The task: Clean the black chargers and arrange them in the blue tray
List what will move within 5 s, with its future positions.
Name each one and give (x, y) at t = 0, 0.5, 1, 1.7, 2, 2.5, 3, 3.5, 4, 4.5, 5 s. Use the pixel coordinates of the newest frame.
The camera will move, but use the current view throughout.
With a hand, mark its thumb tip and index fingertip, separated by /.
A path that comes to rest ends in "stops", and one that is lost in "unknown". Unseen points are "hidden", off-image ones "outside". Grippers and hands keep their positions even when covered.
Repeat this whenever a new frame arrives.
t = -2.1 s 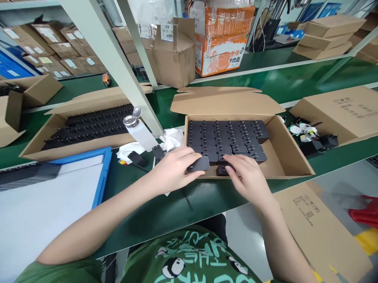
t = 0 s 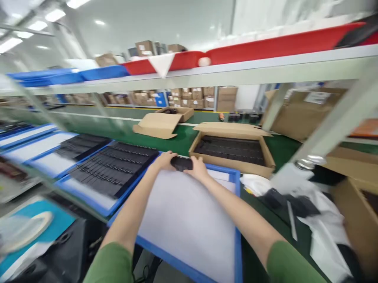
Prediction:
row of black chargers: (182, 164) (245, 225) outside outside stops
white wiping cloth: (328, 252) (328, 252) (328, 252) (343, 247) (366, 210) (301, 161) (339, 155) (274, 158) (272, 155) (269, 154) (267, 157)
white plastic dispenser bottle: (292, 178) (292, 178) (292, 178) (292, 178) (292, 178) (285, 177) (312, 165) (307, 173) (304, 170) (301, 171) (300, 172)
right hand: (183, 168)/(186, 162) (264, 252)/(264, 220) outside/(366, 281) (353, 252)/(364, 260) outside (298, 168)/(299, 160) (340, 157)/(336, 160) (346, 155)/(334, 154) (338, 156)/(326, 156) (334, 157)/(322, 156) (330, 158)/(319, 157)

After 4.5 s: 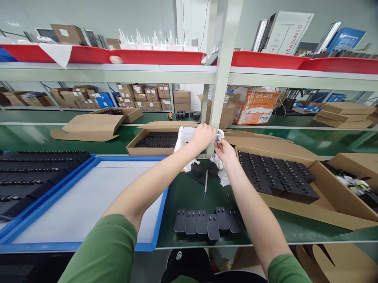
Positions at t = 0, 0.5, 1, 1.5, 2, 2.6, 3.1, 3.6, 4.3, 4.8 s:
row of black chargers: (207, 222) (207, 222) (207, 222) (207, 222) (211, 220) (206, 222) (206, 216) (204, 216) (207, 215) (207, 219)
white wiping cloth: (185, 137) (185, 140) (213, 132) (247, 192) (248, 219) (231, 221) (190, 221) (240, 206) (193, 228) (243, 224)
left hand: (212, 140)/(210, 134) (213, 142)/(210, 136) (210, 142)/(204, 137) (208, 154)/(199, 146) (219, 233)/(218, 211) (180, 238)/(192, 200) (185, 234)/(195, 203) (188, 230)/(193, 204) (190, 230)/(196, 201) (186, 232)/(192, 200)
right hand: (223, 134)/(220, 135) (222, 135)/(219, 136) (223, 125)/(220, 127) (254, 200)/(253, 190) (257, 237)/(251, 219) (233, 239)/(226, 227) (194, 239)/(188, 230) (255, 228)/(241, 203) (186, 250)/(183, 242) (251, 250)/(237, 231)

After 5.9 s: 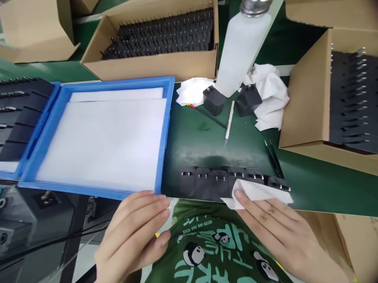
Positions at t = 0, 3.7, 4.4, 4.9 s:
row of black chargers: (232, 182) (224, 176) (230, 182) (235, 183)
white wiping cloth: (257, 194) (265, 160) (237, 124) (237, 124)
black tweezers: (274, 160) (274, 160) (319, 177) outside
left hand: (164, 221)/(172, 214) (252, 264)/(290, 227) (196, 190)/(207, 155) (273, 207)/(290, 174)
right hand: (265, 224)/(239, 210) (290, 148)/(275, 155) (323, 186)/(314, 171) (376, 267)/outside

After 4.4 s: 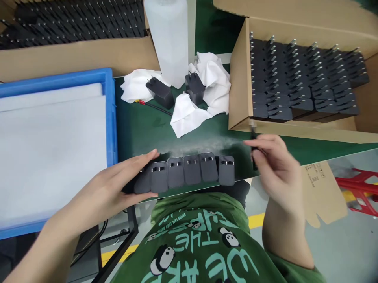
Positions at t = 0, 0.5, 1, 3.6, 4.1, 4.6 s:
row of black chargers: (184, 172) (186, 172) (187, 171) (186, 170) (193, 171) (195, 170)
black tweezers: (254, 148) (312, 204) (290, 199) hidden (299, 211) (298, 210)
left hand: (154, 189)/(155, 152) (223, 183)/(231, 151) (221, 170)/(228, 155) (218, 169)/(226, 157) (228, 171)/(236, 162) (228, 173)/(236, 163)
right hand: (256, 155)/(247, 145) (283, 205)/(284, 193) (249, 197)/(252, 193) unknown

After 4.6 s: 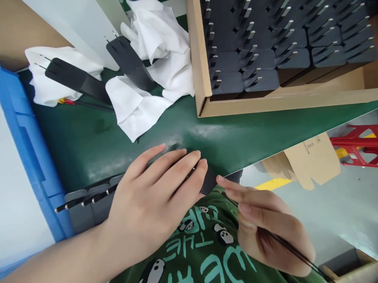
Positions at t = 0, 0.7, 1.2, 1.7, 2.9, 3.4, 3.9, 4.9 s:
black tweezers: (284, 238) (281, 238) (278, 238) (280, 238) hidden (278, 231) (277, 230) (281, 230)

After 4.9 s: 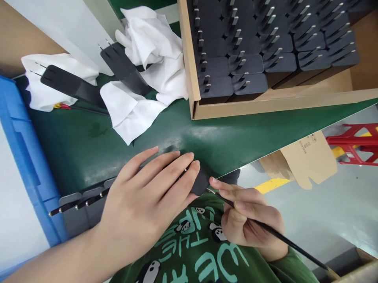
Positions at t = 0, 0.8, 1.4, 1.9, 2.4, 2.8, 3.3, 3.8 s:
row of black chargers: (135, 195) (135, 196) (134, 196) (135, 195) (133, 189) (140, 185) stops
black tweezers: (268, 228) (269, 229) (268, 228) (271, 229) (308, 217) (299, 214) (291, 212) (288, 213)
left hand: (190, 183)/(196, 168) (191, 183)/(196, 169) (191, 184)/(197, 170) (191, 183)/(197, 169) (188, 209)/(202, 197) (187, 209)/(204, 196) (179, 204)/(205, 197) (182, 202)/(204, 197)
right hand: (236, 210)/(239, 202) (235, 210)/(237, 202) (234, 207)/(235, 202) (235, 207)/(236, 202) (274, 205)/(282, 199) (264, 206)/(275, 199) (253, 204)/(264, 195) (250, 206)/(258, 197)

